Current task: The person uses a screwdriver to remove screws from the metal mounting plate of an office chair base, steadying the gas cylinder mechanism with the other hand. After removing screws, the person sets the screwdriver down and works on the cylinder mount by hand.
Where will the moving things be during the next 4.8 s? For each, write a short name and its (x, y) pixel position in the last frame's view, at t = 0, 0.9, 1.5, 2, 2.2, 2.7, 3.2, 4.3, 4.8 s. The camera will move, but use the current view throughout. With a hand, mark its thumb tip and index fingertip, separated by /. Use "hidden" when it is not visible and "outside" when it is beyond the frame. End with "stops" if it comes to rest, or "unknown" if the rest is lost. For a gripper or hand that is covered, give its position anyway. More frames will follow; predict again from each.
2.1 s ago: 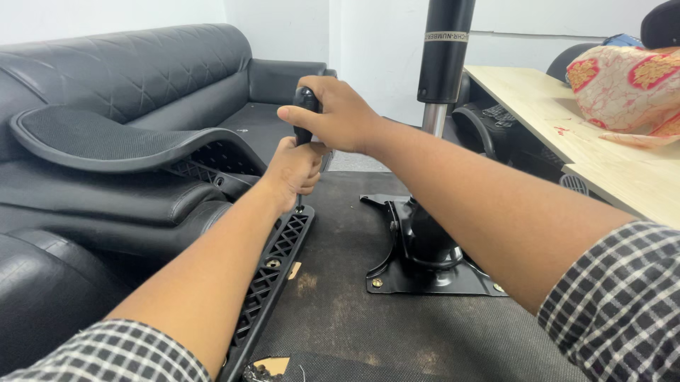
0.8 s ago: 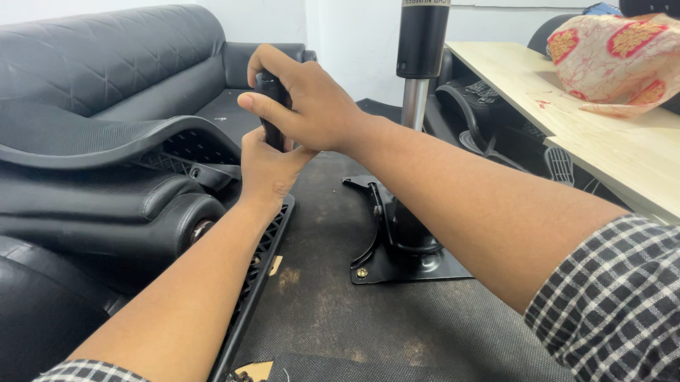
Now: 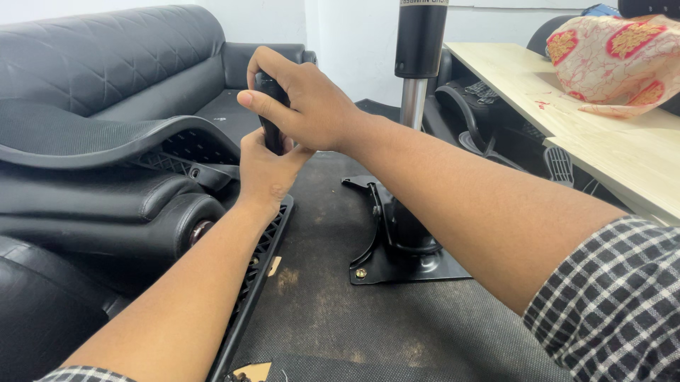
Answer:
black-handled screwdriver: (273, 135) (273, 135) (275, 135) (276, 128) (279, 126) (284, 131) (290, 134) (291, 139) (283, 142)
left hand: (319, 140)/(296, 153) (317, 136)/(293, 152) (320, 138)/(295, 151) (311, 132)/(299, 144) (310, 132)/(299, 142) (315, 153)/(295, 168) (306, 196)/(293, 182) (290, 199)/(278, 201) (290, 185)/(274, 199)
right hand: (242, 98)/(257, 91) (243, 98)/(257, 92) (243, 98)/(258, 93) (248, 89)/(262, 83) (254, 86)/(268, 84) (266, 80)/(282, 86) (275, 80)/(292, 89) (278, 87)/(299, 96) (261, 95)/(280, 95)

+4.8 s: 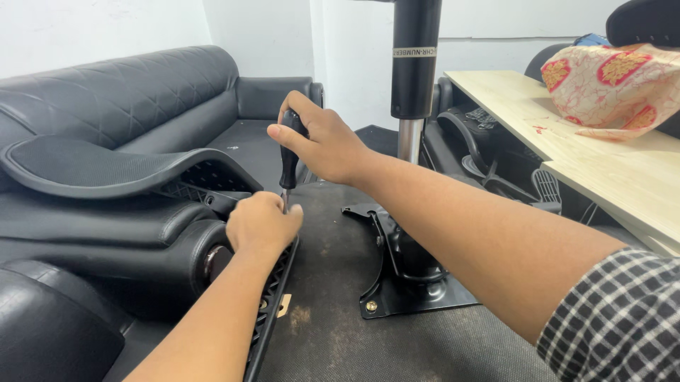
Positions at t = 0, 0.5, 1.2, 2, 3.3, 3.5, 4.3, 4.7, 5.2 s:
black-handled screwdriver: (289, 172) (280, 171) (270, 171) (269, 169) (295, 175) (297, 175) (286, 178) stops
black plastic lattice armrest: (263, 316) (263, 316) (263, 316) (263, 316) (248, 328) (250, 328) (226, 325) (219, 341) (217, 340)
small brass screw: hidden (278, 236) hidden hidden hidden hidden hidden (250, 253) (250, 253)
left hand: (295, 211)/(280, 225) (308, 174)/(310, 184) (292, 165)/(291, 190) (293, 168)/(290, 190) (308, 249)/(292, 236) (302, 248)/(291, 240) (285, 230)/(256, 241) (237, 205)/(243, 234) (247, 214)/(254, 236)
right hand: (269, 130)/(286, 129) (259, 142)/(274, 137) (237, 129)/(242, 131) (224, 85)/(245, 133) (282, 116)/(296, 128) (286, 119)/(300, 128) (278, 133)/(293, 132) (272, 131)/(287, 134) (277, 126)/(291, 133)

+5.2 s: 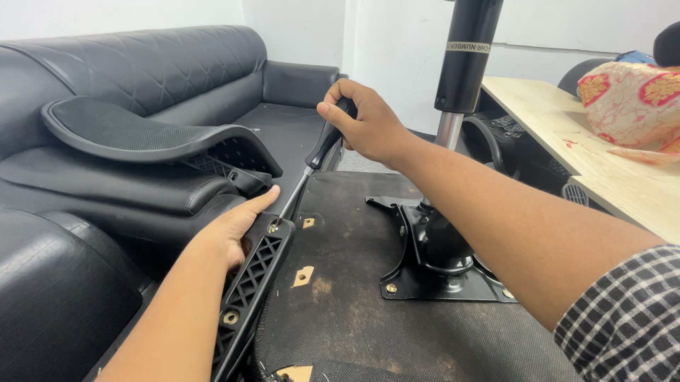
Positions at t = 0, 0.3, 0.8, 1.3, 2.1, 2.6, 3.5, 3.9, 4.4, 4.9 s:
left hand: (274, 190)/(277, 212) (279, 202)/(279, 216) (281, 199)/(282, 215) (278, 199)/(278, 215) (275, 220)/(270, 218) (267, 235)/(266, 230) (266, 215)/(271, 221) (260, 202)/(260, 216) (202, 239)/(209, 241) (181, 249)/(161, 262)
right hand: (318, 107)/(329, 116) (319, 105)/(331, 114) (319, 103)/(330, 113) (316, 110)/(326, 120) (312, 115)/(326, 121) (317, 116)/(329, 122) (314, 125)/(329, 129) (314, 129)/(330, 131) (315, 128)/(331, 132) (319, 126)/(335, 129)

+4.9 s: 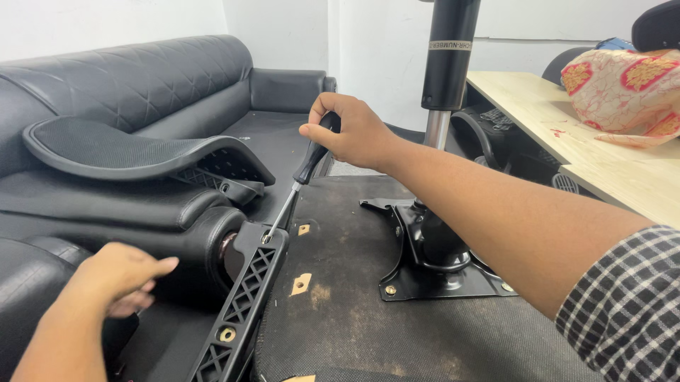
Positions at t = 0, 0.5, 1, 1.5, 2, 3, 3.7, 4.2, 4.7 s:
black-handled screwdriver: (305, 172) (313, 165) (315, 164) (314, 166) (317, 165) (345, 156) (441, 163) (477, 181) (518, 188)
black plastic lattice armrest: (234, 320) (232, 322) (208, 322) (156, 319) (134, 283) (148, 269) stops
left hand: (175, 264)/(156, 278) (291, 249)/(257, 239) (261, 247)/(232, 241) (219, 252)/(206, 255) (178, 253)/(167, 259) (343, 203)/(329, 195) (419, 180)/(418, 221) (484, 266)/(449, 197) (459, 248)/(451, 203)
right hand: (303, 131)/(319, 133) (312, 117)/(328, 123) (312, 117)/(326, 121) (311, 120)/(326, 122) (313, 121)/(328, 124) (344, 114)/(357, 119) (492, 116)/(482, 127) (520, 141)/(507, 149) (549, 123)/(536, 120)

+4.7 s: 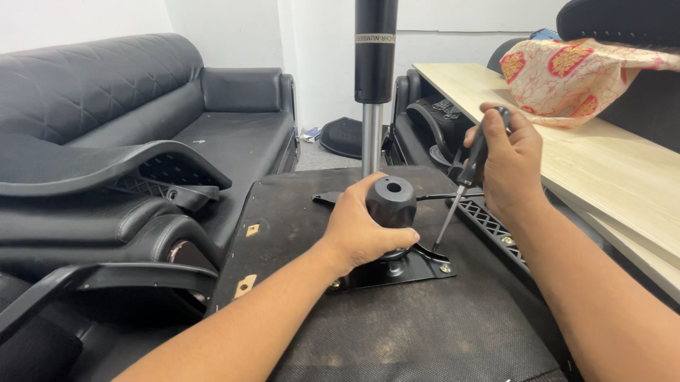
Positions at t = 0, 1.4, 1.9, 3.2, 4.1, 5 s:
black-handled screwdriver: (469, 175) (458, 188) (472, 188) (458, 193) (459, 190) (461, 189)
left hand: (413, 237)/(404, 194) (430, 238)/(423, 183) (453, 268)/(442, 240) (451, 273)/(432, 265) (469, 303)/(432, 268) (454, 280)/(433, 268)
right hand: (490, 110)/(481, 107) (473, 110)/(462, 105) (511, 83)/(489, 113) (479, 80)/(474, 132) (467, 74)/(475, 125) (468, 85)/(472, 116)

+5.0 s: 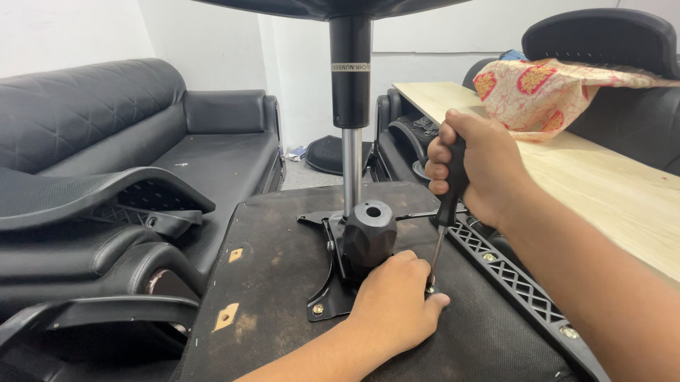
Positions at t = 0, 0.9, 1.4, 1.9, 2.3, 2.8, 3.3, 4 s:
black-handled screwdriver: (447, 210) (454, 215) (446, 216) (451, 219) (445, 225) (438, 226) (443, 228) (449, 222)
left hand: (444, 302)/(423, 289) (462, 332)/(416, 298) (439, 299)/(421, 290) (436, 300)/(421, 290) (438, 302)/(424, 293) (443, 303)/(421, 293) (463, 305)/(433, 280) (440, 290)/(422, 292)
right hand: (449, 110)/(455, 139) (462, 105)/(476, 148) (439, 119)/(440, 168) (488, 108)/(485, 168) (404, 175)/(445, 197) (447, 204)/(446, 217) (424, 179)/(438, 186) (443, 171)/(459, 173)

